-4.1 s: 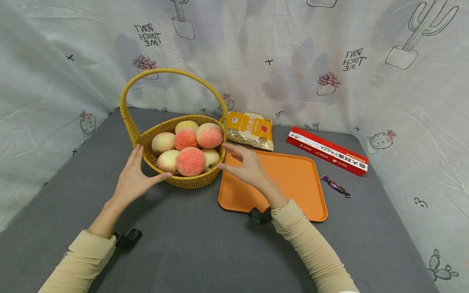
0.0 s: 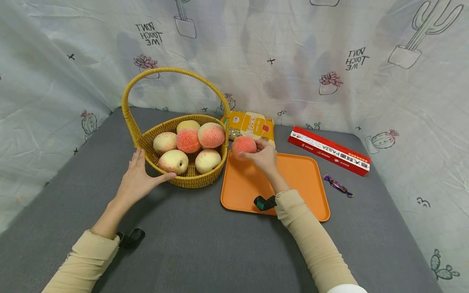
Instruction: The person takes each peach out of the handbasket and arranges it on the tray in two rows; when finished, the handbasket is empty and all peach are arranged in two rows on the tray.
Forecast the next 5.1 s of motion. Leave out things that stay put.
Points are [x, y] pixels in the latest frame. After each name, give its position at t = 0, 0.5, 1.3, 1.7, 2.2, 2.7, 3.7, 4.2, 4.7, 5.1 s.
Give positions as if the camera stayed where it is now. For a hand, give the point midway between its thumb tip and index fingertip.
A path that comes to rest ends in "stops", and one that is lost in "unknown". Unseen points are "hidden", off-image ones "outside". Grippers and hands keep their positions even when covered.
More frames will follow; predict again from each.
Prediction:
right hand: [243, 147] [238, 151] [244, 148] [242, 150] [238, 150] [239, 149] [238, 139] [212, 139] [199, 133] [203, 134]

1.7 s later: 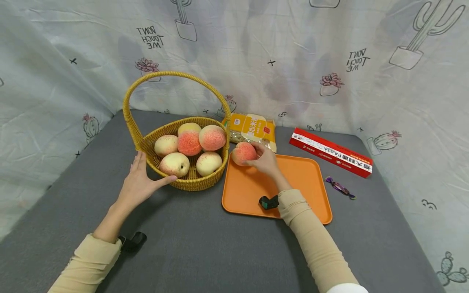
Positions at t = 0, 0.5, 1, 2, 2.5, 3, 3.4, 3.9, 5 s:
pink and yellow peach: [212, 138] [212, 138] [212, 138] [212, 138] [212, 138] [209, 138] [209, 138] [206, 141] [238, 143]
right hand: [243, 152] [239, 152] [240, 151] [239, 141] [213, 141] [200, 136] [203, 136] [202, 142] [238, 142]

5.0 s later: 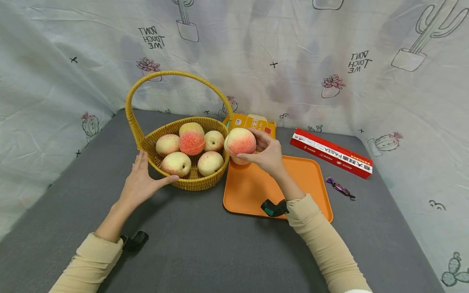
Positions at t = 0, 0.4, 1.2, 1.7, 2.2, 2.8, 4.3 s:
pink and yellow peach: [240, 142] [255, 146] [267, 152] [269, 155] [266, 156] stops
right hand: [241, 142] [255, 144] [267, 150] [267, 153] [265, 153] stops

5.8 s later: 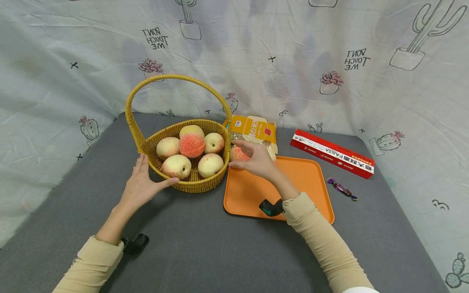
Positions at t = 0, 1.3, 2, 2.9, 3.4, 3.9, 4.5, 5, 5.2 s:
reddish pink peach: [192, 146] [188, 146] [197, 144] [201, 149] [217, 154] [256, 157] [279, 155] [288, 156] [290, 158]
right hand: [228, 153] [176, 144] [191, 142] [198, 147] [219, 153] [256, 156] [281, 154] [292, 152] [293, 154]

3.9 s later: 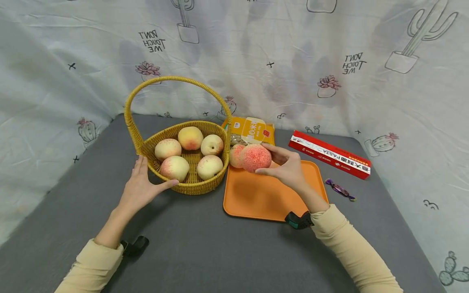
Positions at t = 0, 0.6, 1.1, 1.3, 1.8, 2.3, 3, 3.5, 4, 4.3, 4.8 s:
reddish pink peach: [256, 159] [279, 157] [288, 158] stops
right hand: [257, 158] [280, 156] [291, 154] [292, 156] [290, 159] [289, 161] [264, 147] [215, 156] [198, 166] [197, 168] [198, 170]

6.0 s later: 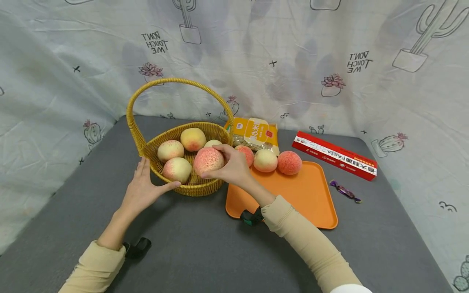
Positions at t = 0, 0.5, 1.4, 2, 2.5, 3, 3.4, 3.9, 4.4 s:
pale pink-speckled peach: [209, 163] [218, 165] [252, 157] [297, 150] [311, 158] [319, 160] [320, 164] [316, 165] [315, 168]
right hand: [204, 162] [214, 165] [251, 155] [297, 149] [312, 155] [321, 155] [322, 159] [317, 162] [317, 166]

